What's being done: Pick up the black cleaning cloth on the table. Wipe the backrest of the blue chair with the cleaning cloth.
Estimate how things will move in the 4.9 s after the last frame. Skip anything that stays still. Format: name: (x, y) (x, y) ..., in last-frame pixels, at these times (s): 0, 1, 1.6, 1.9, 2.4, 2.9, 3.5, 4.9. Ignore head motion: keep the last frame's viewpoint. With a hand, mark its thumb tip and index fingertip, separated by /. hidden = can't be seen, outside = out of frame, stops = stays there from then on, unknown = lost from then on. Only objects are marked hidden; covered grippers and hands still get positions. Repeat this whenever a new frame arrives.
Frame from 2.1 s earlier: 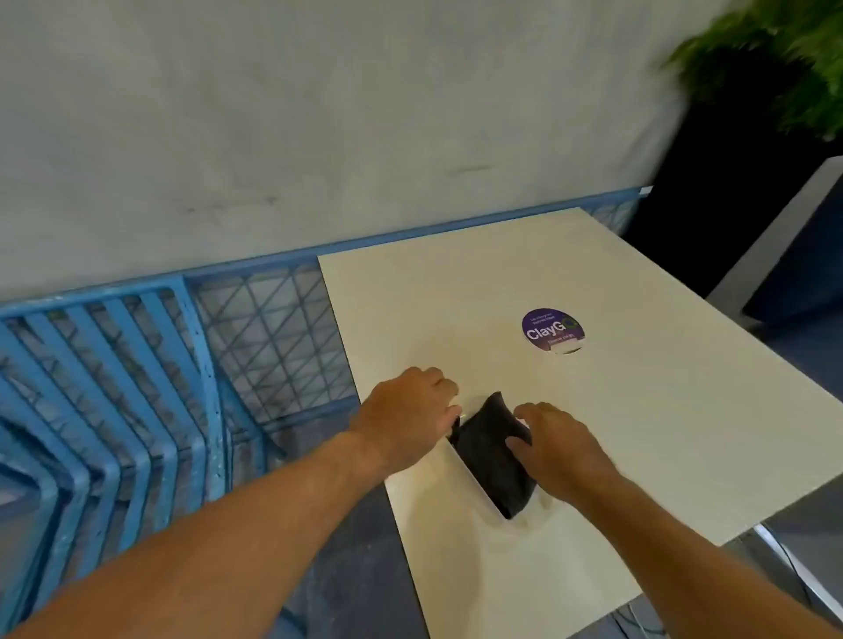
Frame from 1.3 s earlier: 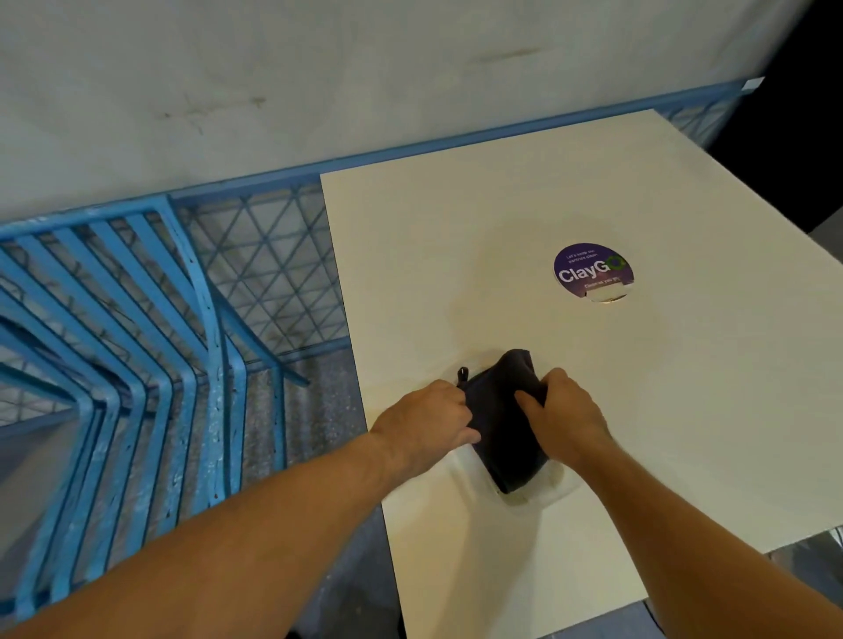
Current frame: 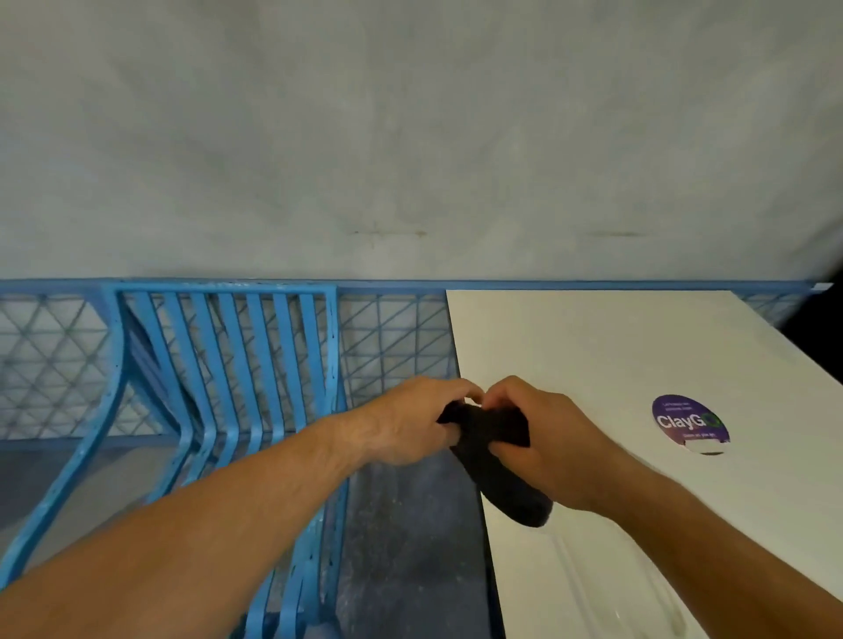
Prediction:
black cleaning cloth: (497, 458) (255, 566) (311, 553) (309, 529) (313, 506) (314, 491) (318, 477) (323, 396)
left hand: (459, 427)/(487, 407) (238, 537)/(256, 532) (303, 513)/(297, 515) (290, 493)/(289, 506) (282, 473)/(279, 493) (284, 453)/(283, 474) (282, 431)/(283, 448) (297, 365)/(298, 367)
right hand: (485, 434)/(481, 412) (242, 577)/(253, 572) (331, 559)/(336, 556) (292, 532)/(319, 517) (297, 521)/(332, 494) (297, 513)/(329, 479) (304, 489)/(334, 464) (321, 387)/(334, 397)

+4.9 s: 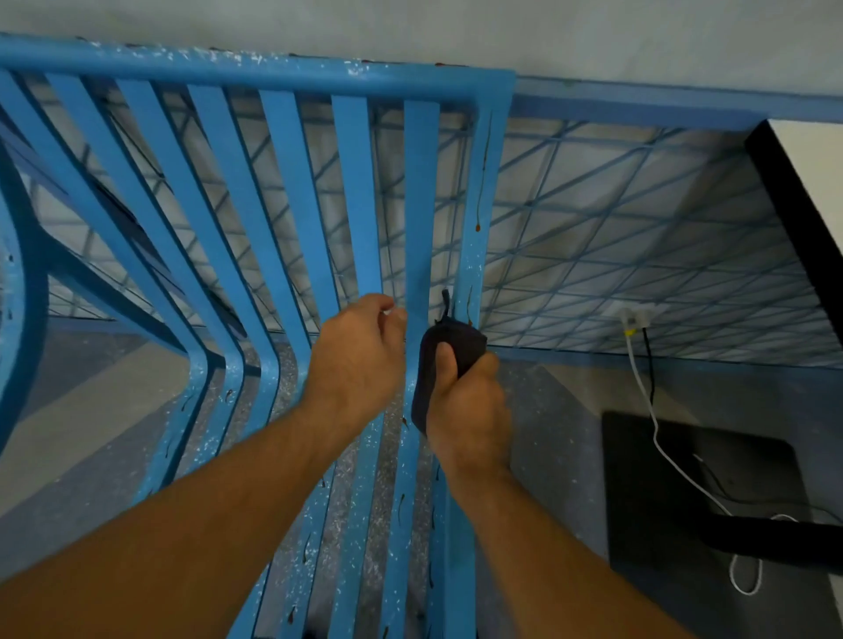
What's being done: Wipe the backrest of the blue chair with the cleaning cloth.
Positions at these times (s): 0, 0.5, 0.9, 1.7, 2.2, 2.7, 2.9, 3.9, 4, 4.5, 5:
black cleaning cloth: (445, 360) (445, 336) (461, 318) (459, 217) (474, 142) (460, 134) (454, 179) (458, 127) (456, 120) (446, 121) (430, 121)
left hand: (398, 298)/(394, 294) (439, 182)/(421, 179) (436, 187)/(417, 192) (432, 191)/(416, 193) (436, 191)/(420, 193) (421, 214)/(420, 198) (424, 218)/(420, 197) (433, 187)/(417, 188) (423, 180)/(414, 197) (376, 151)/(355, 169) (376, 151)/(357, 168)
right hand: (446, 343)/(464, 359) (449, 323)/(467, 342) (436, 326)/(492, 301) (473, 186)/(479, 202) (454, 122)/(510, 61) (495, 85)/(483, 97) (463, 151)/(499, 127) (449, 121)/(437, 79) (423, 115)/(435, 80) (413, 103)/(422, 58) (386, 96)/(397, 56)

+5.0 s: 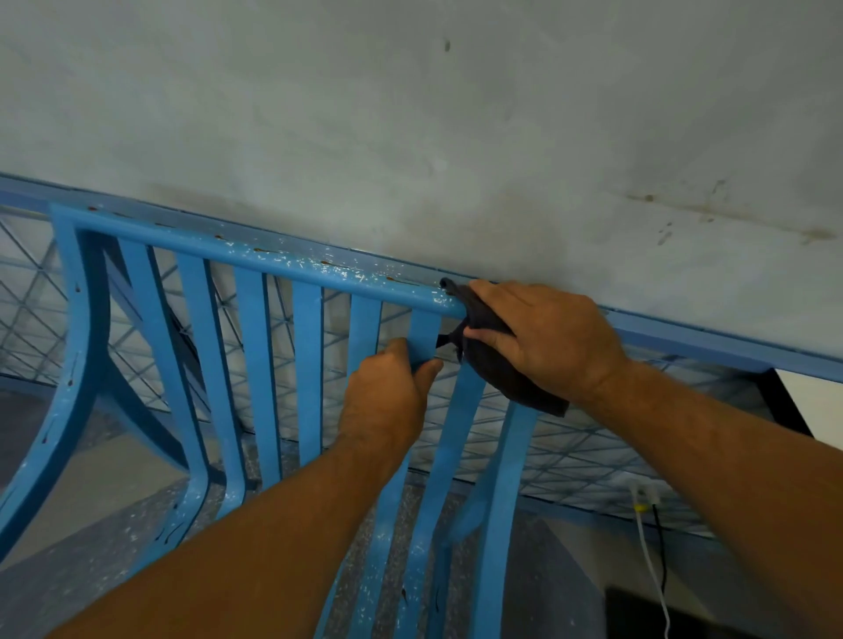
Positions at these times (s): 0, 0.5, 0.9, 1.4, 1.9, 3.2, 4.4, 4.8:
black cleaning cloth: (495, 347) (478, 346) (450, 339) (433, 331) (416, 331) (353, 313) (338, 311) (333, 310)
left hand: (439, 352)/(417, 359) (385, 329)/(360, 341) (385, 331)/(356, 344) (384, 335)/(356, 338) (377, 332)/(357, 337) (321, 328)/(305, 338) (280, 331)/(249, 318) (263, 346)/(252, 325)
right hand: (464, 328)/(471, 285) (448, 323)/(456, 285) (406, 302)/(450, 302) (404, 297)/(446, 305) (381, 303)/(423, 300) (321, 300)/(343, 277) (296, 281)/(372, 289) (313, 296)/(321, 261)

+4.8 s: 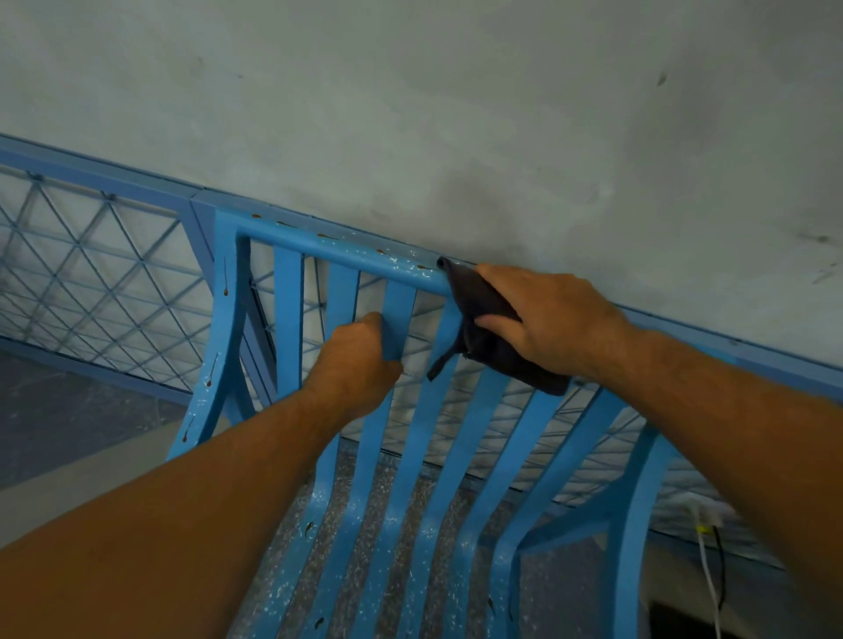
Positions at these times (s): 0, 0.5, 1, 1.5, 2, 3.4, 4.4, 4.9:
black cleaning cloth: (487, 329) (440, 316) (387, 303) (466, 304) (388, 285) (331, 267) (297, 239) (268, 234)
left hand: (399, 358)/(385, 335) (402, 348)/(390, 335) (310, 270)/(311, 251) (483, 276)/(428, 271) (396, 244)/(369, 267) (356, 234)/(335, 243) (254, 185)/(265, 217) (209, 186)/(240, 223)
right hand: (474, 316)/(473, 280) (419, 287)/(427, 268) (360, 268)/(396, 259) (457, 346)/(477, 306) (471, 318)/(488, 319) (412, 237)/(436, 291) (422, 246)/(436, 291) (340, 216)/(371, 270)

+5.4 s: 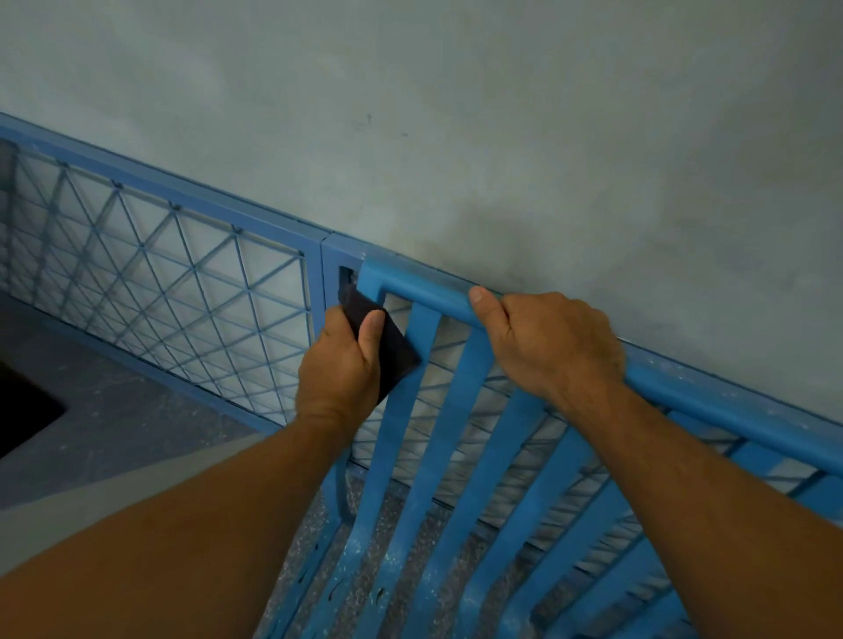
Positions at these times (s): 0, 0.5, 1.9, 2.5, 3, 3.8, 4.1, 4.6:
black cleaning cloth: (382, 343) (400, 287) (344, 373) (318, 420) (344, 360) (311, 434) (316, 492) (315, 441)
left hand: (373, 305)/(359, 323) (372, 246)/(372, 278) (370, 370)/(340, 377) (352, 425)/(314, 431) (376, 361)/(344, 366) (336, 456)/(306, 443) (341, 453)/(326, 471) (342, 444)/(312, 446)
right hand: (474, 287)/(510, 344) (477, 288)/(509, 343) (477, 290)/(511, 341) (480, 290)/(515, 341) (480, 290)/(518, 342) (341, 390)/(362, 387) (326, 385)/(337, 392) (327, 385)/(332, 391)

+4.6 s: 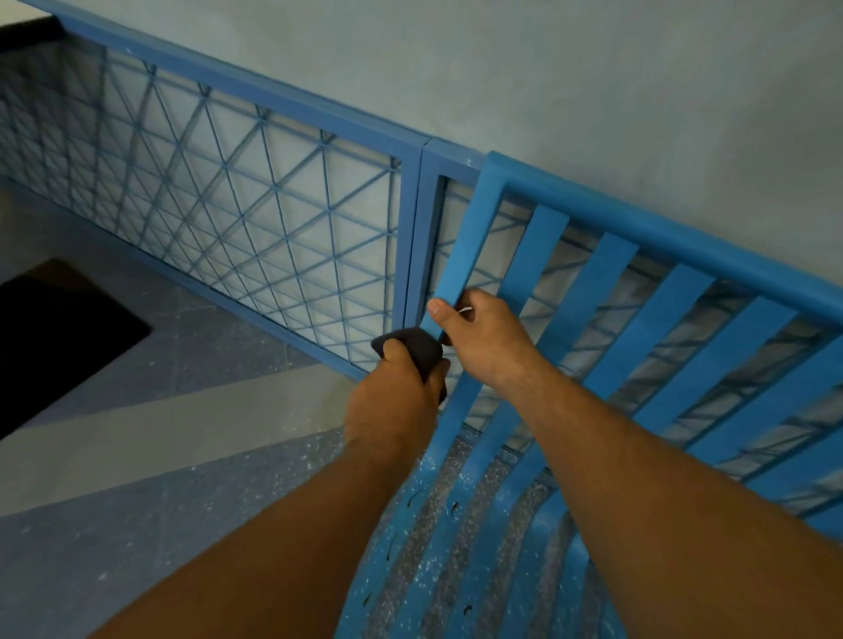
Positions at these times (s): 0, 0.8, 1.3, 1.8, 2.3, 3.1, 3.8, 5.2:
black cleaning cloth: (415, 353) (410, 415) (402, 433) (391, 461) (368, 492) (377, 450) (394, 404) (420, 357)
left hand: (443, 357)/(409, 359) (437, 374)/(420, 386) (428, 398)/(403, 403) (407, 429)/(392, 431) (394, 453)/(378, 457) (391, 449)/(370, 448) (412, 408)/(389, 407) (437, 362)/(411, 361)
right hand: (432, 295)/(433, 304) (434, 295)/(435, 305) (435, 294)/(436, 306) (410, 349)/(405, 386) (393, 391)/(390, 397) (389, 394)/(390, 400) (410, 343)/(408, 371) (439, 278)/(439, 286)

